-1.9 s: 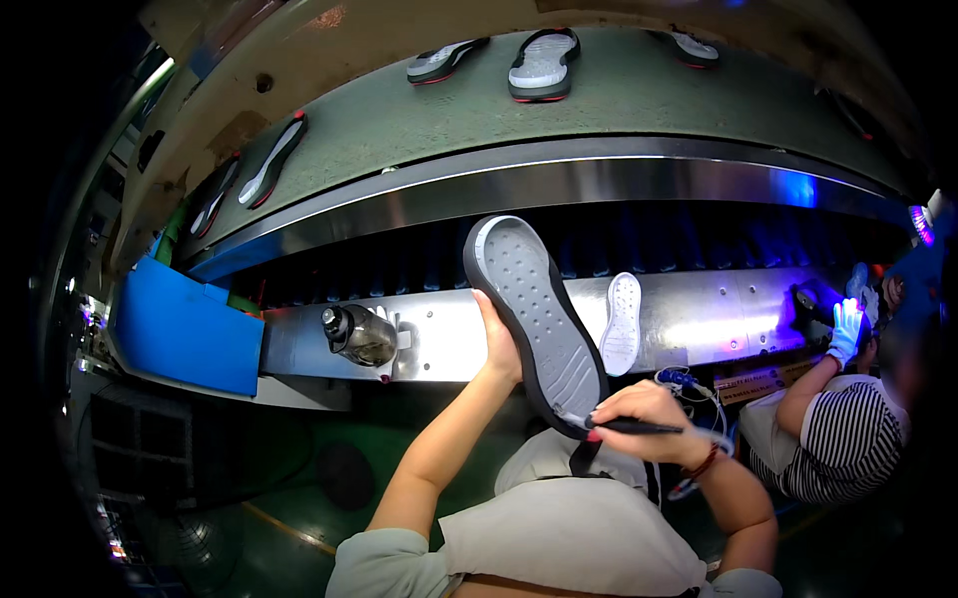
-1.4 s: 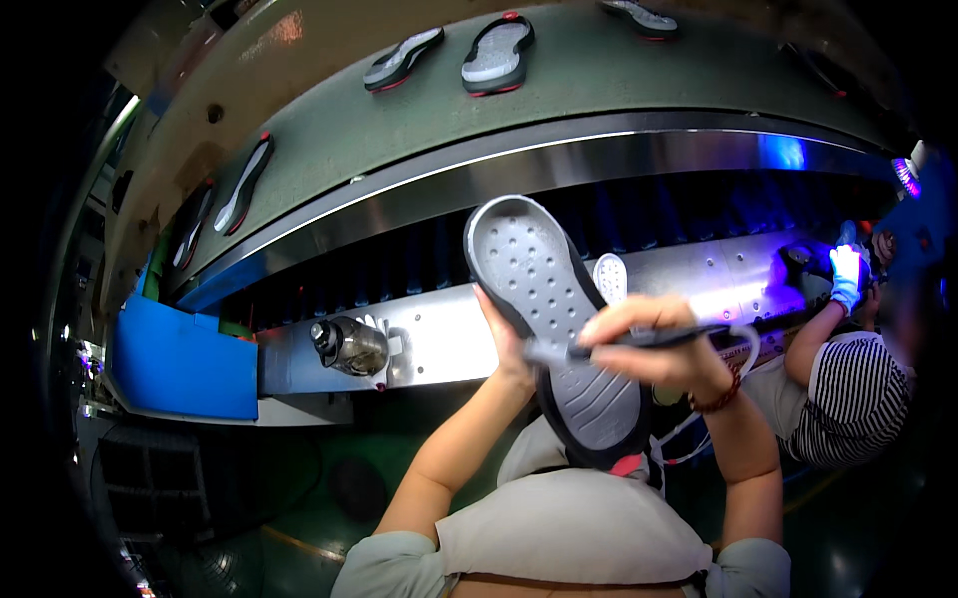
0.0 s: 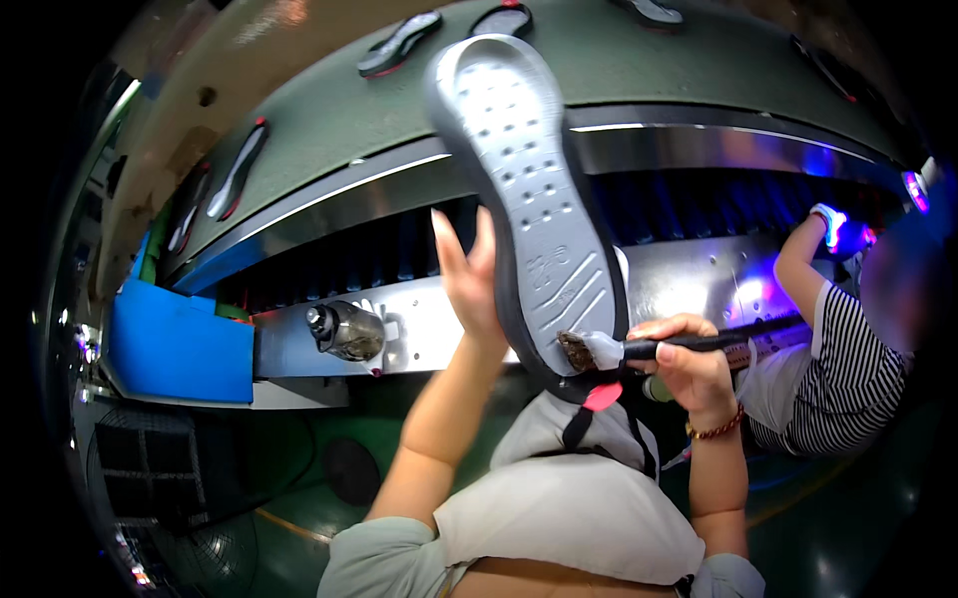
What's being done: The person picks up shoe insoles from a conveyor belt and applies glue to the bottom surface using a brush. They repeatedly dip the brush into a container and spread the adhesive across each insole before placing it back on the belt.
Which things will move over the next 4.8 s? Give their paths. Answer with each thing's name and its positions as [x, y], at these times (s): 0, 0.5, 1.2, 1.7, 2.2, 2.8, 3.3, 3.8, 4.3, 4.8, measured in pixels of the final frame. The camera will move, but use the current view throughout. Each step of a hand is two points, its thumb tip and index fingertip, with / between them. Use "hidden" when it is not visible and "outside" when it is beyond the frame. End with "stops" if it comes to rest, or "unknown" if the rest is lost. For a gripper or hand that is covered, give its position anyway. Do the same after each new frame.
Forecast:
grey and black shoe sole with red tip: [531, 217] [540, 209] [565, 206] [586, 325] [558, 329] [549, 314] [520, 300] [535, 292] [467, 242] [456, 229]
black-handled glue brush with tube: [654, 348] [593, 363] [582, 410] [626, 379] [648, 326] [615, 282] [594, 402] [599, 290] [594, 386] [609, 381]
left hand: [418, 228]/[516, 188] [454, 291]/[533, 248] [461, 248]/[530, 228] [528, 286]/[571, 295] [486, 296]/[522, 301] [479, 268]/[565, 270] [453, 264]/[525, 249] [448, 258]/[536, 240] [375, 244]/[480, 188] [355, 237]/[455, 171]
right hand: [661, 354]/[653, 338] [588, 379]/[584, 361] [574, 431]/[557, 411] [617, 400]/[601, 390] [640, 350]/[624, 336] [607, 287]/[603, 269] [575, 404]/[570, 395] [580, 296]/[576, 277] [584, 398]/[575, 378] [598, 401]/[585, 383]

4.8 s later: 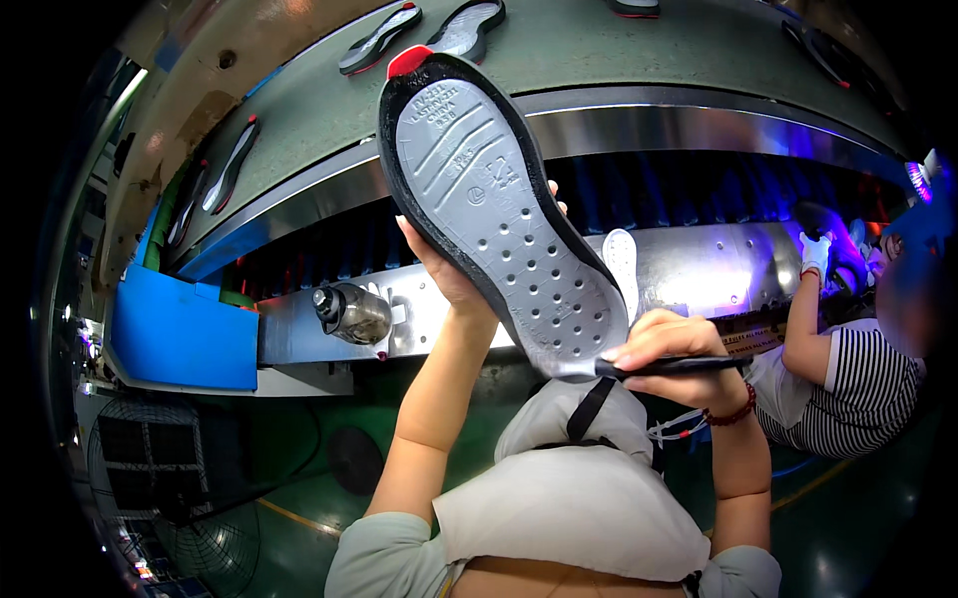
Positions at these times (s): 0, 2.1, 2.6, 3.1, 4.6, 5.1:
grey and black shoe sole with red tip: [501, 217] hidden hidden [588, 310] [572, 284] [571, 278]
black-handled glue brush with tube: [644, 366] [703, 383] [718, 353] [634, 314] [638, 314] [652, 298]
right hand: [631, 385]/[622, 368] [691, 400]/[679, 384] [706, 368]/[696, 355] [616, 293]/[616, 315] [619, 300]/[614, 296] [655, 305]/[647, 287]

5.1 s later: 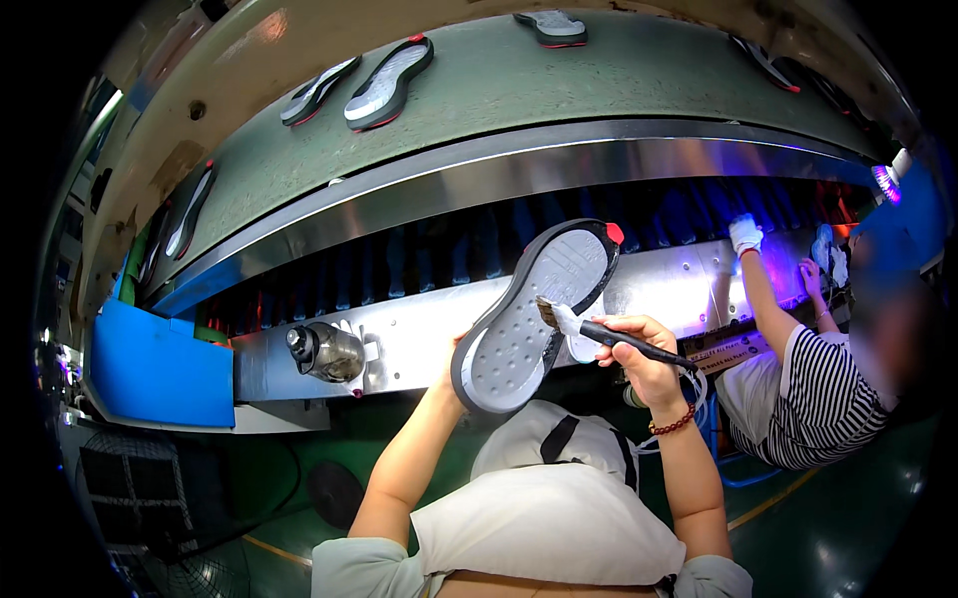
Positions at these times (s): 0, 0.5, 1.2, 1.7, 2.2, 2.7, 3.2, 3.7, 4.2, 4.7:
grey and black shoe sole with red tip: [536, 315] [531, 321] [542, 334] [541, 330] [544, 325] [523, 314] [529, 325] [527, 325] [519, 328] [530, 339]
black-handled glue brush with tube: [614, 336] [593, 364] [584, 388] [624, 329] [636, 318] [618, 345] [595, 352] [637, 321] [617, 318] [600, 314]
left hand: [475, 321]/[515, 316] [476, 321]/[519, 319] [490, 328]/[537, 329] [477, 325]/[525, 321] [464, 335]/[510, 325] [450, 336]/[506, 316] [449, 339]/[508, 321] [454, 340]/[512, 321] [451, 341]/[504, 324] [463, 356]/[503, 355]
right hand: [618, 343]/[609, 326] [585, 369]/[579, 358] [566, 394]/[565, 389] [628, 327]/[614, 322] [644, 309]/[630, 306] [638, 326]/[620, 337] [598, 337]/[579, 338] [667, 312]/[640, 305] [618, 314]/[620, 292] [591, 316]/[593, 299]

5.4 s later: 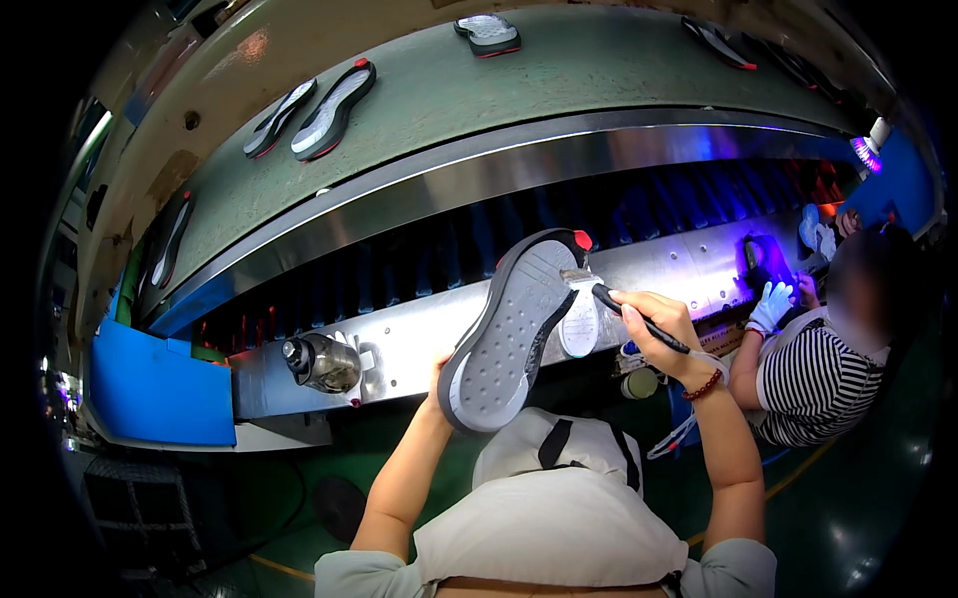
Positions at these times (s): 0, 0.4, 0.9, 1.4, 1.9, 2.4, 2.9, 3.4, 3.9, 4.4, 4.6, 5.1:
grey and black shoe sole with red tip: [515, 329] [513, 329] [514, 326] [532, 330] [531, 337] [519, 345] [480, 359] [578, 89] [599, 71] stops
grey and black shoe sole with red tip: [718, 43] [718, 43] [718, 43] [718, 43] [718, 43] [718, 43] [718, 43] [718, 43] [718, 43] [718, 43] [718, 43] [753, 66]
black-handled glue brush with tube: [626, 312] [597, 332] [588, 346] [554, 395] [544, 405] [580, 364] [636, 326] [646, 364] [614, 363] [598, 381] [613, 376] [639, 331]
left hand: [451, 345]/[504, 327] [443, 343]/[498, 321] [444, 345]/[498, 329] [473, 333]/[521, 323] [477, 339]/[523, 331] [467, 348]/[510, 339] [442, 360]/[476, 350] [529, 87]/[585, 79] [513, 139]/[518, 128] [580, 126]/[581, 116] [614, 118]/[614, 110] [713, 117]/[710, 102]
right hand: [628, 312]/[618, 297] [600, 350]/[593, 328] [593, 358]/[582, 339] [546, 391]/[541, 382] [538, 405]/[535, 391] [574, 363]/[570, 347] [661, 329]/[641, 323] [669, 368]/[654, 363] [633, 360]/[616, 356] [612, 379]/[597, 371] [627, 374]/[613, 365] [651, 329]/[632, 324]

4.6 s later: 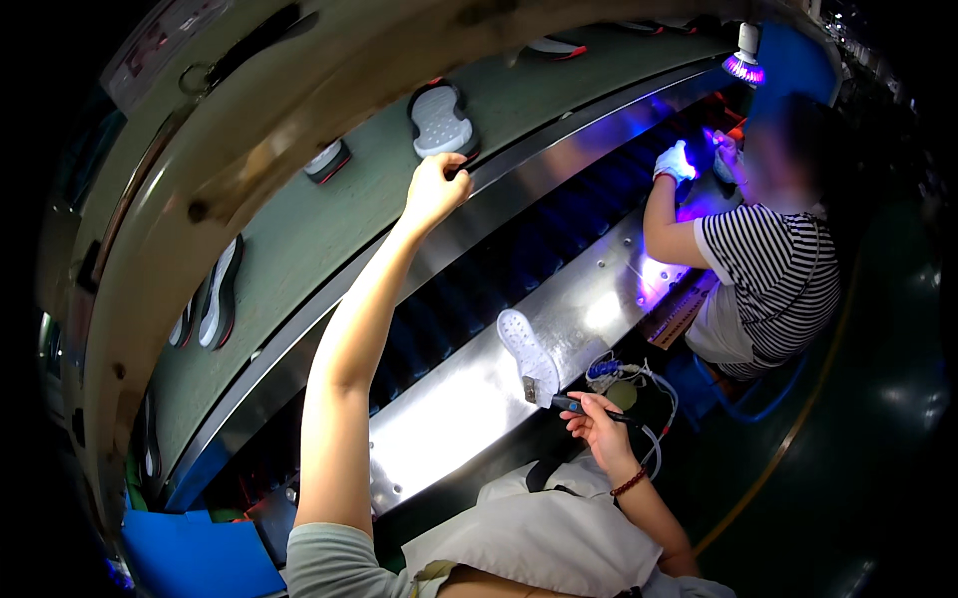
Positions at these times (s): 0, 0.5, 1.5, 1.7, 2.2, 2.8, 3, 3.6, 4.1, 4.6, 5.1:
grey and black shoe sole with red tip: [555, 48] [556, 59] [558, 97] [516, 171] [498, 377] [427, 462] [454, 448] [489, 419] [468, 402] [457, 372] [421, 366]
black-handled glue brush with tube: [575, 405] [582, 352] [607, 352] [585, 359] [594, 379] [557, 403] [499, 408] [478, 365] [503, 368] [499, 356] [525, 367]
left hand: [464, 174]/[463, 165] [559, 119]/[552, 106] [547, 158]/[529, 155] [454, 222]/[444, 216] [469, 445]/[484, 413] [380, 459]/[422, 428] [392, 440]/[448, 401] [424, 424]/[483, 381] [400, 409]/[450, 363] [377, 393]/[438, 339] [341, 393]/[396, 334]
right hand: [586, 398]/[570, 395] [592, 345]/[573, 348] [617, 334]/[597, 346] [594, 351]/[580, 353] [593, 385]/[589, 372] [565, 405]/[557, 391] [502, 413]/[491, 399] [470, 378]/[460, 367] [503, 383]/[488, 373] [495, 373]/[478, 363] [531, 381]/[514, 373]

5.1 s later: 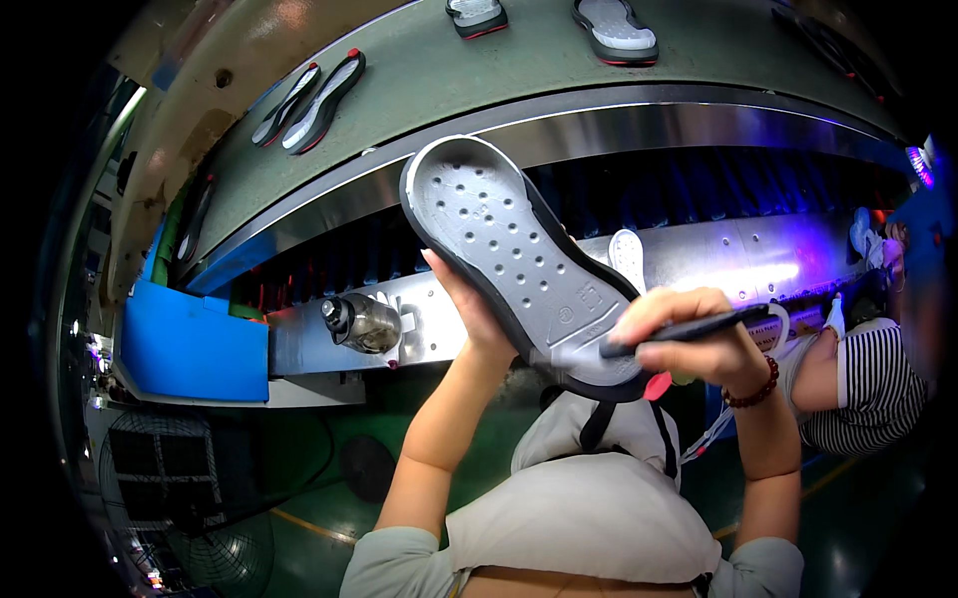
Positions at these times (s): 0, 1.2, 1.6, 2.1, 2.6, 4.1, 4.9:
grey and black shoe sole with red tip: [528, 269] [531, 244] [578, 215] [577, 212] [580, 209] [621, 336] [583, 314]
black-handled glue brush with tube: [644, 341] [678, 345] [642, 362] [653, 379] [621, 399] [669, 377] [673, 316]
left hand: [420, 256]/[511, 213] [419, 203]/[503, 175] [476, 294]/[557, 242] [479, 274]/[549, 234] [484, 258]/[542, 232] [567, 307]/[596, 309] [509, 265]/[571, 254]
right hand: [641, 359]/[629, 340] [681, 356]/[673, 339] [645, 380]/[642, 357] [643, 390]/[644, 369] [621, 410]/[617, 391] [662, 394]/[647, 384] [669, 328]/[663, 302]

